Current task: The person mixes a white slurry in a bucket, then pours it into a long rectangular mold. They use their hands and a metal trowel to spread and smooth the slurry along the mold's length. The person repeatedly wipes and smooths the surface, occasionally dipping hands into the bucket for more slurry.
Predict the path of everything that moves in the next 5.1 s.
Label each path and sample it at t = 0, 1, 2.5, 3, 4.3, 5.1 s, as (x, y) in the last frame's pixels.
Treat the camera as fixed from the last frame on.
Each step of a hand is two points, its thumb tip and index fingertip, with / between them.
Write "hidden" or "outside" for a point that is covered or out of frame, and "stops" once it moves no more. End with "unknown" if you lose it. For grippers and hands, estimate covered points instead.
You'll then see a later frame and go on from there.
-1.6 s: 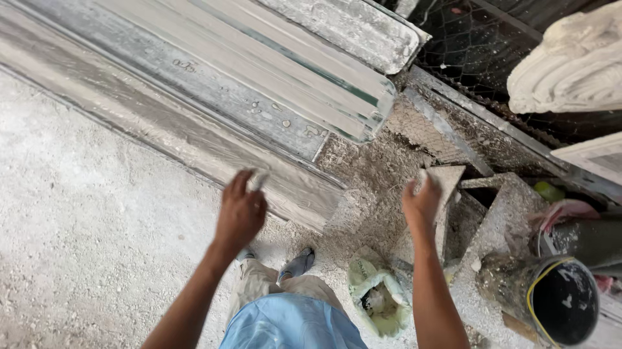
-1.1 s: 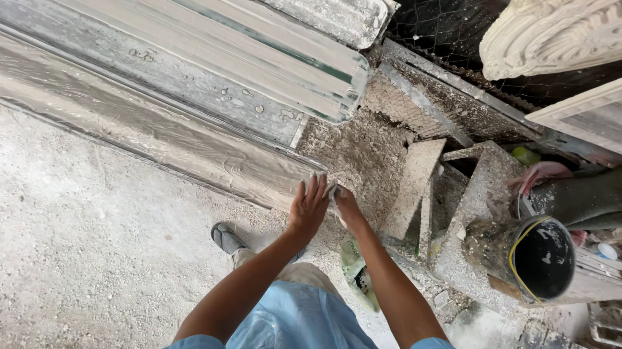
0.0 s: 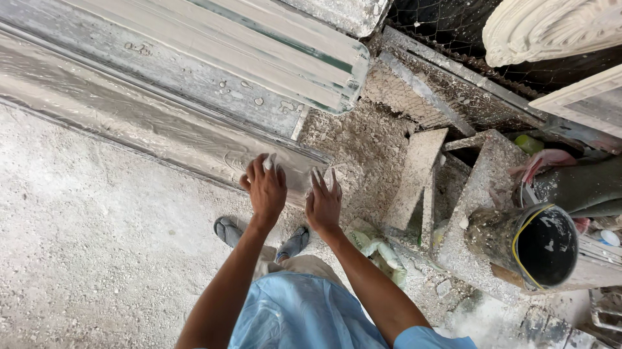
left hand: (283, 172)/(282, 169) (271, 211)/(270, 189) (182, 164)/(173, 156) (70, 138)/(57, 128) outside outside
right hand: (312, 193)/(313, 173) (325, 191)/(325, 172) (185, 144)/(165, 119) (68, 117)/(46, 88) outside outside

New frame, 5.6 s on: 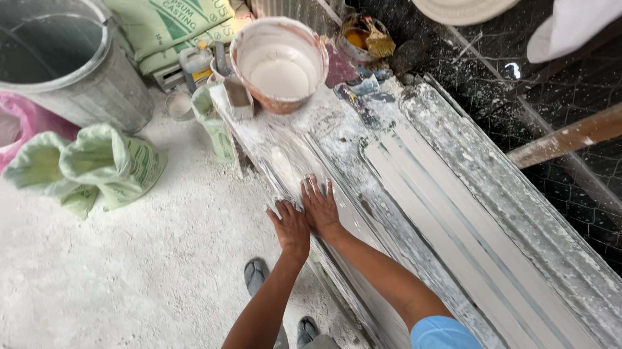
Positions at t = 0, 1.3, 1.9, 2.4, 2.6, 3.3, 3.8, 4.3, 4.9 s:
left hand: (298, 225)/(291, 206) (275, 157)/(272, 156) (266, 148)/(267, 139) (271, 202)/(268, 182) (297, 246)/(291, 223) outside outside outside outside
right hand: (302, 205)/(303, 178) (310, 146)/(314, 138) (286, 147)/(310, 137) (350, 239)/(373, 225) (385, 286)/(408, 272) outside outside outside outside

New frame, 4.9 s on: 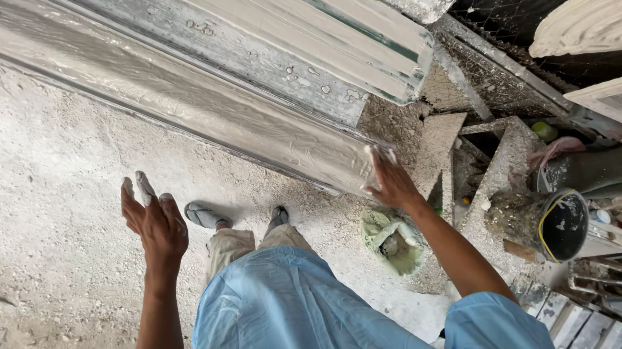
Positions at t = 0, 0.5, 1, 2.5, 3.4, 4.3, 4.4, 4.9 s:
left hand: (164, 197)/(142, 173) (197, 206)/(171, 186) (232, 204)/(213, 188) (54, 170)/(10, 153) outside outside outside outside
right hand: (363, 187)/(372, 150) (357, 192)/(349, 156) (348, 174)/(339, 145) (85, 63)/(53, 17) outside outside outside outside

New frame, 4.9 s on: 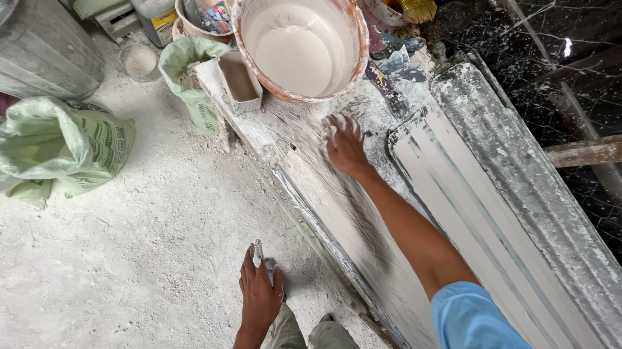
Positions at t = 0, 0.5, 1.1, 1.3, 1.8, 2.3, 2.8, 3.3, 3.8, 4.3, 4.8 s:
left hand: (278, 270)/(266, 258) (284, 273)/(267, 256) (334, 319)/(315, 296) outside/(363, 347) outside outside outside outside outside outside outside
right hand: (326, 137)/(329, 117) (323, 149)/(325, 124) (403, 259)/(401, 235) (441, 304)/(440, 280) outside outside outside outside outside outside outside

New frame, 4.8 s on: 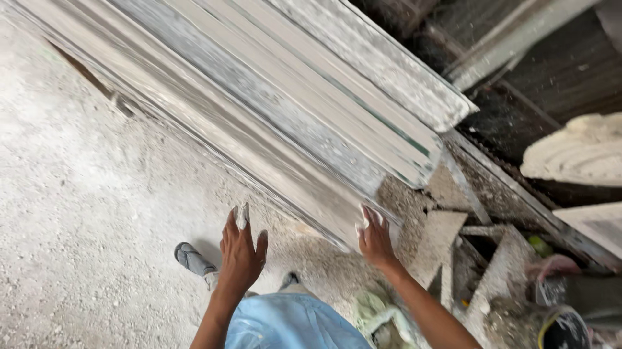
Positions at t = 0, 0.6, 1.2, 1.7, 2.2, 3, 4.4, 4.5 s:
plaster-soaked fiber wad: (365, 219) (267, 138) (210, 76) outside outside outside outside outside
left hand: (266, 236)/(246, 209) (130, 192)/(92, 165) (105, 62)/(99, 36) outside outside outside outside outside
right hand: (360, 229)/(363, 210) (263, 131)/(263, 139) (199, 74)/(201, 73) outside outside outside outside outside

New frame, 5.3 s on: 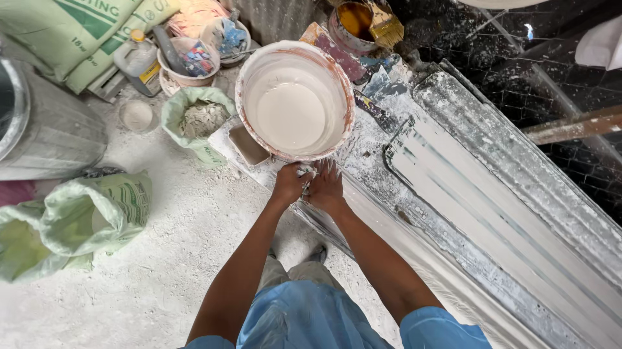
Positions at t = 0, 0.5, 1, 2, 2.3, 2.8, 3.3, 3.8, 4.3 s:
short green string: (305, 177) (301, 172) (317, 182) (317, 184) (320, 183) (320, 183) hidden hidden hidden
plaster-soaked fiber wad: (310, 184) (312, 175) (346, 185) (335, 189) (335, 192) (408, 256) (344, 174) stops
left hand: (312, 175)/(310, 169) (306, 172)/(306, 165) (303, 173)/(299, 162) (314, 210)/(312, 204) (325, 208)/(315, 204) (349, 221)/(340, 217) (329, 203)/(320, 197) (334, 201)/(326, 196) (338, 201)/(331, 186)
right hand: (305, 200)/(315, 169) (307, 190)/(316, 169) (337, 186)/(337, 179) (328, 192)/(337, 192) (333, 195)/(338, 194) (400, 252)/(404, 249) (338, 177)/(342, 171) (341, 177)/(350, 167) (340, 172)/(346, 168)

